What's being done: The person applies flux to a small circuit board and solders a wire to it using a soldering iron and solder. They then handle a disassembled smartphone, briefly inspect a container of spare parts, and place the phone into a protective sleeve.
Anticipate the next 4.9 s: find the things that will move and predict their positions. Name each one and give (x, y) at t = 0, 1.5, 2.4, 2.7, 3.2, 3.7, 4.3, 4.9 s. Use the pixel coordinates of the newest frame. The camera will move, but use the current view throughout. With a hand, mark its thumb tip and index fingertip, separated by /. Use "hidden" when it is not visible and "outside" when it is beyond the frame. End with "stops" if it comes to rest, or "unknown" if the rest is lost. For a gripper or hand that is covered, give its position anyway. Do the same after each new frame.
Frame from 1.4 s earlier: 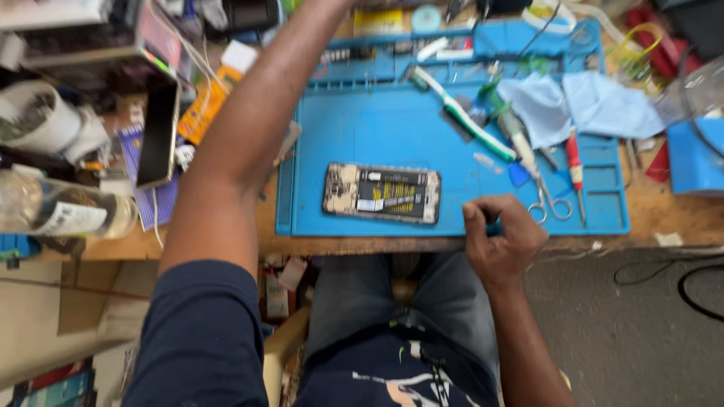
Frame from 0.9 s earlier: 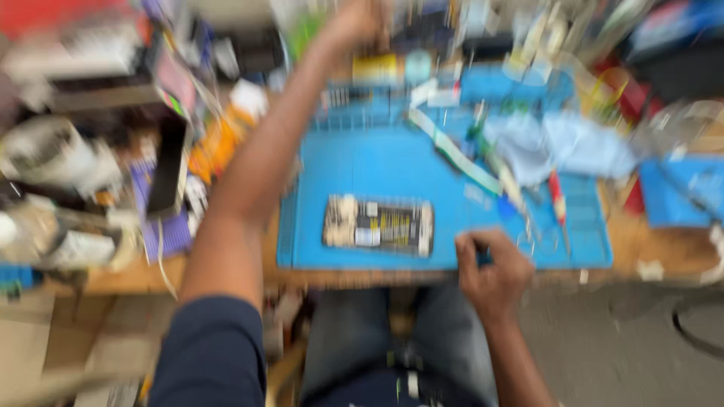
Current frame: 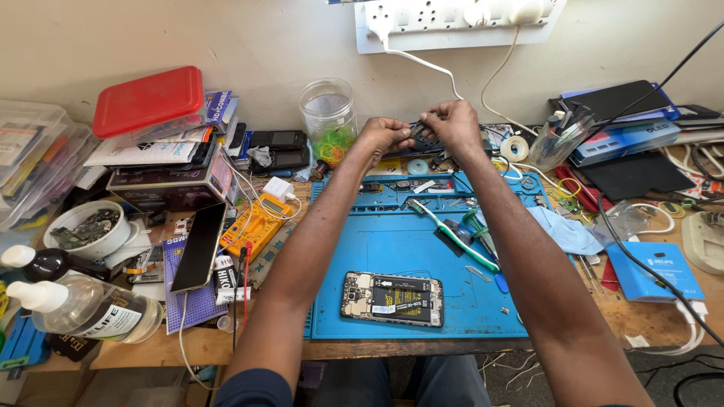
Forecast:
small black phone speaker cover: (421, 133) (432, 145) (474, 268) (448, 289) (440, 301) stops
left hand: (422, 122)/(426, 119) (436, 125)/(438, 126) (417, 252)/(419, 235) (406, 336)/(415, 290) (410, 327)/(415, 294) (397, 328)/(406, 274) (389, 327)/(389, 268) (389, 325)/(390, 267)
right hand: (416, 112)/(418, 113) (439, 156)/(433, 135) (490, 266)/(489, 246) (452, 277)/(442, 259) (439, 288)/(431, 271) (442, 301)/(442, 277) (427, 266)/(419, 256) (430, 259)/(417, 252)

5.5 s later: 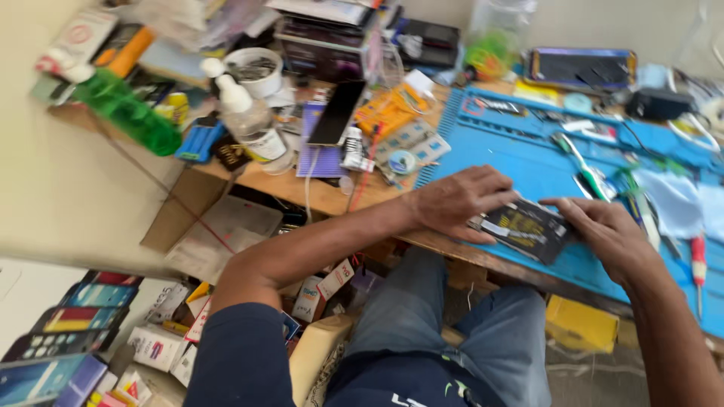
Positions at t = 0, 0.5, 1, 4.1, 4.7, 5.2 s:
disassembled smartphone: (517, 224) (555, 226) (620, 346) outside (648, 384) (566, 343)
small black phone speaker cover: (557, 242) (593, 274) hidden outside outside outside
purple protective bubble sleeve: hidden outside hidden outside (444, 328) (513, 198)
left hand: (491, 242)/(515, 194) (497, 195)/(518, 131) (457, 115)/(461, 84) outside (433, 340)/(439, 321) (468, 183)/(504, 172)
right hand: (560, 208)/(547, 208) (619, 233)/(594, 234) (665, 345)/(662, 326) outside outside (624, 395)/(601, 374)

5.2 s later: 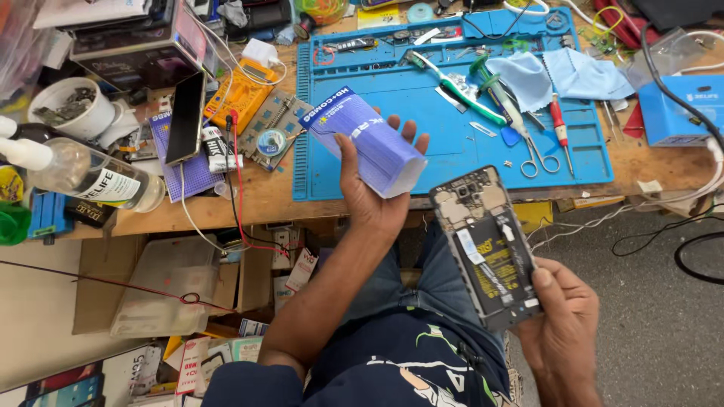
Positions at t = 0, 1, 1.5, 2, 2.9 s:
disassembled smartphone: (486, 246) (446, 231) (448, 225) hidden hidden
small black phone speaker cover: (512, 313) (471, 279) (463, 247) hidden hidden
purple protective bubble sleeve: (364, 141) (405, 146) (408, 159) (425, 187) (518, 212)
left hand: (338, 139)/(374, 112) (399, 162)/(443, 128) (397, 169)/(443, 139) (434, 208)/(462, 164) (432, 222)/(438, 188)
right hand: (543, 269)/(522, 259) (490, 241)/(478, 234) (480, 254)/(472, 228) (466, 238)/(472, 247) (578, 216)/(583, 210)

